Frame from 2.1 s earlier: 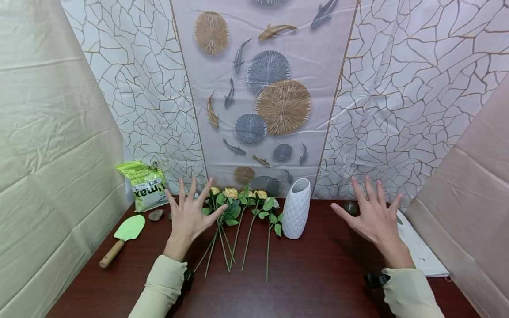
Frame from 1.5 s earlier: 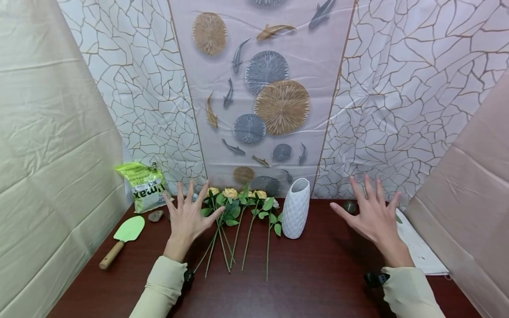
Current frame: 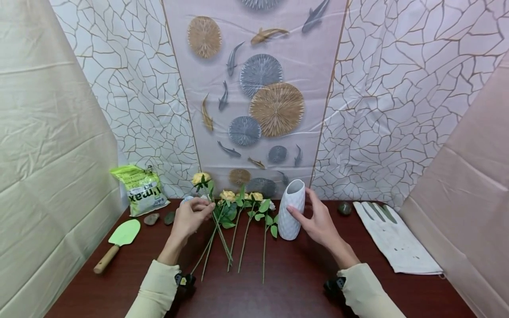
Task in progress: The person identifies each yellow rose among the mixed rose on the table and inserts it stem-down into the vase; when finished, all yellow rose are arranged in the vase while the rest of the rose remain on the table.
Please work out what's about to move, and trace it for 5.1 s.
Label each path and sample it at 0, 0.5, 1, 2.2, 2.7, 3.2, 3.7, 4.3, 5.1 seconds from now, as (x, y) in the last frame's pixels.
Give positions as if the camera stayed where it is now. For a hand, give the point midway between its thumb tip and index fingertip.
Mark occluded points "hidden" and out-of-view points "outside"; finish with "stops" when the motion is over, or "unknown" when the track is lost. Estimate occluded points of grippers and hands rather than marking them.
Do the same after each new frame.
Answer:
yellow rose: (201, 180) (195, 153) (218, 133) (304, 151) (299, 166) (290, 176) stops
yellow rose: (227, 196) (227, 196) (227, 196) (227, 196) (227, 196) (227, 196) (227, 196) (225, 196) (223, 177)
left hand: (220, 204) (232, 177) (260, 157) (302, 179) (300, 185) (274, 195) (227, 201) (224, 219) (230, 206)

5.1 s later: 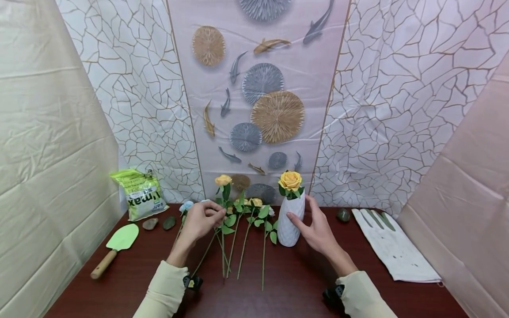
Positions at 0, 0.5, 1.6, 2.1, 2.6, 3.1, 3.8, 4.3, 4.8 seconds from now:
yellow rose: (224, 181) (216, 145) (218, 129) (249, 132) (283, 139) (297, 153) (293, 163) stops
left hand: (230, 211) (239, 176) (256, 148) (274, 160) (288, 173) (293, 187) (281, 192) (246, 203) (252, 225)

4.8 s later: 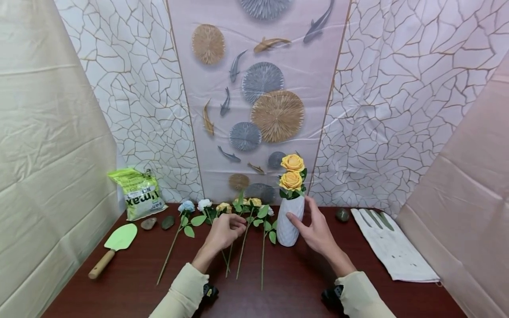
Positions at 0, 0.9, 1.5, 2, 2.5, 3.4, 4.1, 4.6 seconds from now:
yellow rose: (255, 202) (255, 202) (256, 203) (254, 192) (250, 156) (238, 110) (246, 123) (252, 138)
left hand: (251, 224) (254, 233) (255, 234) (258, 225) (263, 202) (271, 159) (279, 168) (285, 180)

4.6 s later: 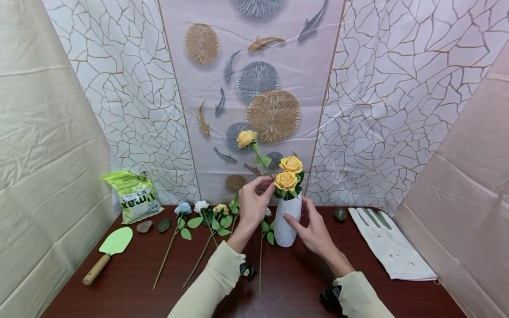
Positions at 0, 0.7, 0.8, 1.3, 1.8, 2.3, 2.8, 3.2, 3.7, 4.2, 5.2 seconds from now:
yellow rose: (247, 139) (254, 152) (254, 155) (268, 160) (272, 162) (279, 162) (275, 163) stops
yellow rose: (241, 204) (241, 204) (241, 204) (241, 204) (241, 204) (241, 204) (241, 204) (241, 204) (241, 204) (239, 201) (245, 161)
left hand: (281, 180) (286, 189) (284, 186) (284, 191) (280, 182) (283, 190) (257, 200) (240, 224) (238, 232) (239, 230) (253, 204)

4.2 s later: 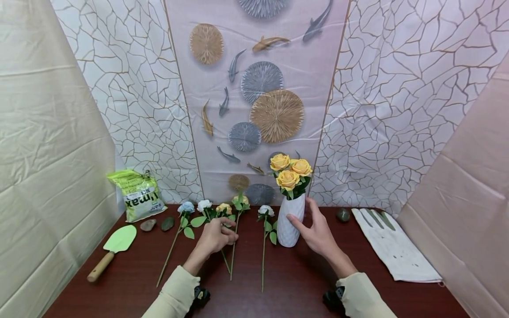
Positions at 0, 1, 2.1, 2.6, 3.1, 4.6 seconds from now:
yellow rose: (243, 201) (249, 160) (222, 127) (238, 136) (254, 150) (276, 168)
left hand: (242, 230) (256, 204) (263, 163) (274, 174) (285, 187) (291, 188)

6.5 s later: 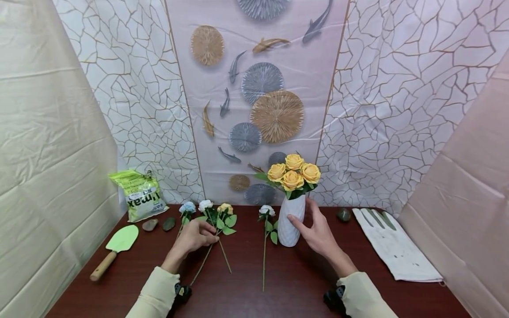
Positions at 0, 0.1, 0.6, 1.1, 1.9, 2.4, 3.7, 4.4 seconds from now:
yellow rose: (225, 209) (225, 209) (233, 208) (236, 185) (232, 133) (249, 139) (311, 168) (319, 170)
left hand: (223, 234) (223, 234) (225, 230) (232, 216) (261, 175) (276, 173) (307, 194) (308, 191)

